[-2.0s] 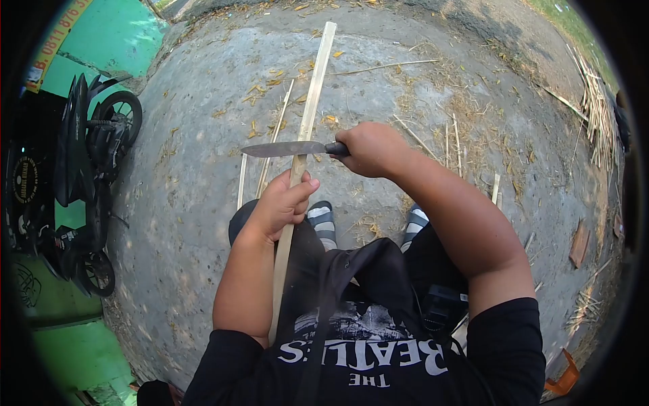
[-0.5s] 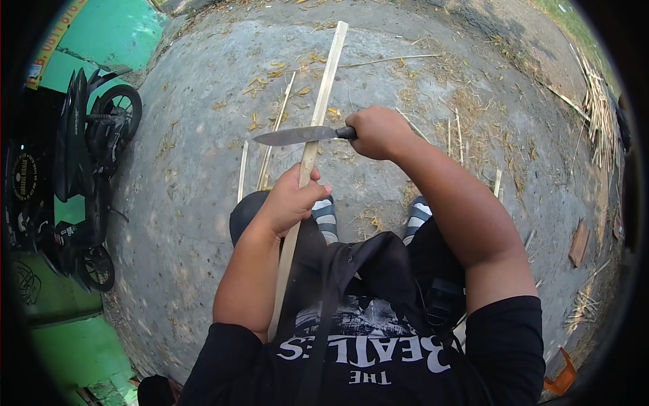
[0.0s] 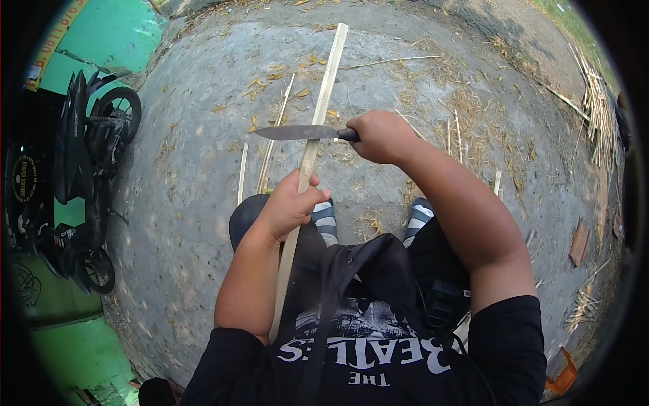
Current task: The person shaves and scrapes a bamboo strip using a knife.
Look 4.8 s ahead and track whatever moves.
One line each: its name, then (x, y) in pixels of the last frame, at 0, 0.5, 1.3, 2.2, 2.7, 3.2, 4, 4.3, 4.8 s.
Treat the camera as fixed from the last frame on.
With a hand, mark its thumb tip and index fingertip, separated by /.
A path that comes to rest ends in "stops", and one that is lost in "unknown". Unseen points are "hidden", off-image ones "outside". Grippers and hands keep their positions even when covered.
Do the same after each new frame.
knife with black handle: (312, 132) (314, 131) (336, 98) (317, 139) (306, 149) (297, 158) (300, 159) (305, 151) (308, 149)
right hand: (358, 144)/(358, 141) (363, 139)/(362, 137) (372, 121)/(373, 119) (353, 154)/(362, 141) (334, 160)/(351, 154) (325, 170)/(344, 159) (326, 174)/(345, 165) (330, 165)/(349, 156) (334, 163)/(351, 157)

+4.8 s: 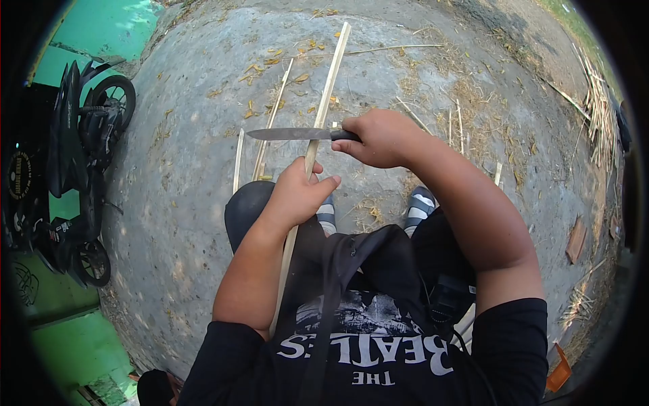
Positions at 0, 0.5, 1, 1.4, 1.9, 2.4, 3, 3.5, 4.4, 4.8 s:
knife with black handle: (309, 134) (304, 155) (319, 144) (334, 130) (330, 122) (331, 98) (328, 107) (309, 132) (301, 129) (298, 126)
right hand: (337, 148)/(355, 143) (335, 165)/(354, 154) (357, 158)/(363, 145) (369, 141)/(383, 133) (354, 129)/(372, 136) (354, 111)/(370, 120) (360, 124)/(373, 123) (339, 142)/(359, 135) (329, 142)/(350, 138) (325, 141)/(346, 137)

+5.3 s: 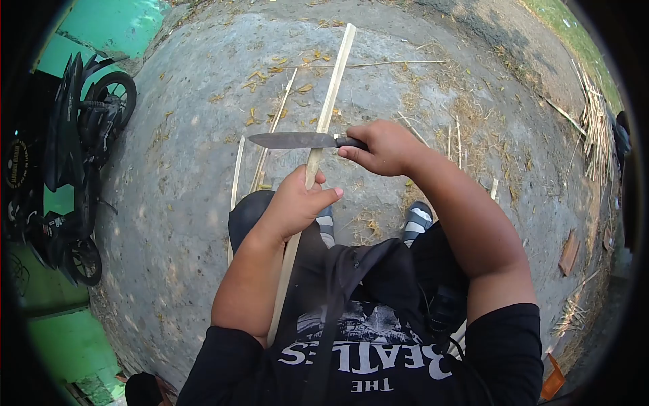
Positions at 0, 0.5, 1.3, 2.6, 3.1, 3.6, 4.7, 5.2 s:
knife with black handle: (312, 140) (318, 140) (304, 159) (315, 134) (304, 152) (322, 129) (320, 124) (311, 145)
right hand: (340, 154)/(359, 148) (343, 167)/(362, 162) (339, 162)/(356, 155) (343, 149)/(362, 146) (335, 165)/(354, 157) (348, 142)/(368, 141) (346, 142)/(364, 139) (343, 157)/(361, 152)

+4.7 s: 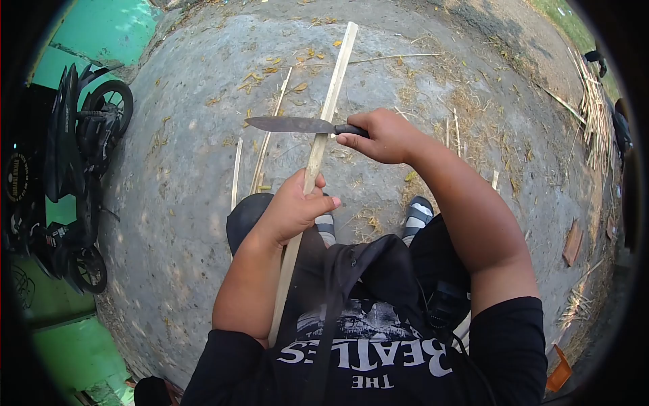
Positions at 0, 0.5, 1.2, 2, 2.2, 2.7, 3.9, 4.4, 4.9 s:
knife with black handle: (312, 125) (304, 146) (316, 122) (317, 125) (320, 121) (307, 142) (401, 42) (399, 47) (365, 54)
long flat bamboo strip: (311, 175) (310, 176) (313, 176) (311, 176) (313, 178) (310, 177) (328, 167) (331, 179) (323, 186)
left hand: (337, 200)/(322, 183) (338, 199)/(324, 182) (337, 201)/(322, 184) (336, 204)/(323, 188) (338, 205)/(325, 189) (335, 203)/(321, 189) (321, 191)/(332, 208) (317, 214)/(330, 226) (287, 250)/(264, 227)
right hand: (339, 142)/(357, 137) (336, 157)/(356, 151) (342, 139)/(362, 138) (345, 141)/(366, 137) (346, 136)/(366, 135) (337, 158)/(358, 152) (390, 83)/(387, 93) (360, 109)/(377, 111) (340, 120)/(362, 118)

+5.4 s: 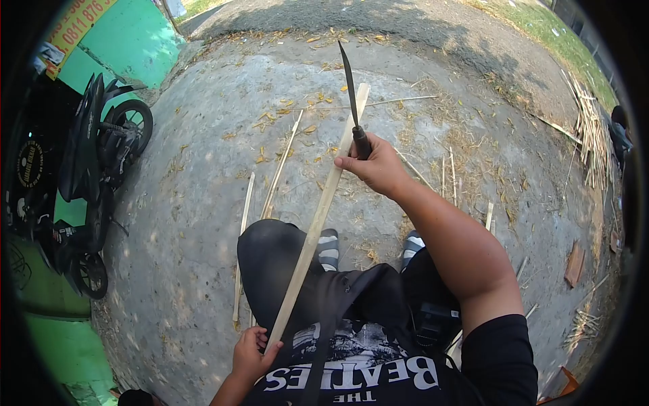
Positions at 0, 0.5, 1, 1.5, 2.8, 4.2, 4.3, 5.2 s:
knife with black handle: (353, 105) (373, 98) (362, 101) (333, 127) (299, 187) (328, 138) (326, 147) (324, 154)
long flat bamboo strip: (317, 221) (305, 219) (277, 211) (294, 193) (302, 201) (306, 204) (307, 204) (313, 201)
left hand: (280, 345)/(263, 333) (274, 338)/(263, 323) (279, 277)/(272, 265) (291, 201)/(300, 210) (299, 209)/(304, 219) (306, 212)/(305, 224) (314, 214)/(305, 223) (324, 221)/(309, 222)
right hand: (336, 163)/(354, 160) (347, 151)/(360, 150) (351, 145)/(360, 150) (355, 154)/(359, 156) (323, 191)/(340, 185) (343, 158)/(358, 162) (344, 165)/(360, 167) (348, 172)/(362, 165)

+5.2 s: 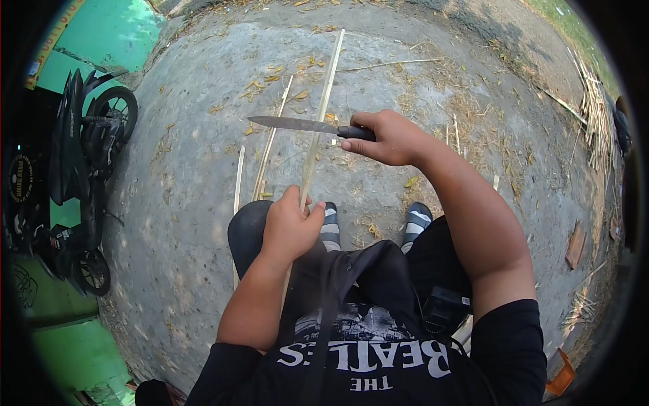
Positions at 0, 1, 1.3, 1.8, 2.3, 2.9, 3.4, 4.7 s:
knife with black handle: (316, 127) (315, 154) (316, 139) (313, 161) (318, 143) (314, 168) (310, 173) (309, 162)
right hand: (346, 147)/(362, 138) (353, 165)/(359, 157) (353, 156)/(356, 151) (354, 165)/(355, 161) (352, 161)/(355, 159) (350, 174)/(350, 169) (347, 176)/(350, 171) (346, 170)/(346, 168)

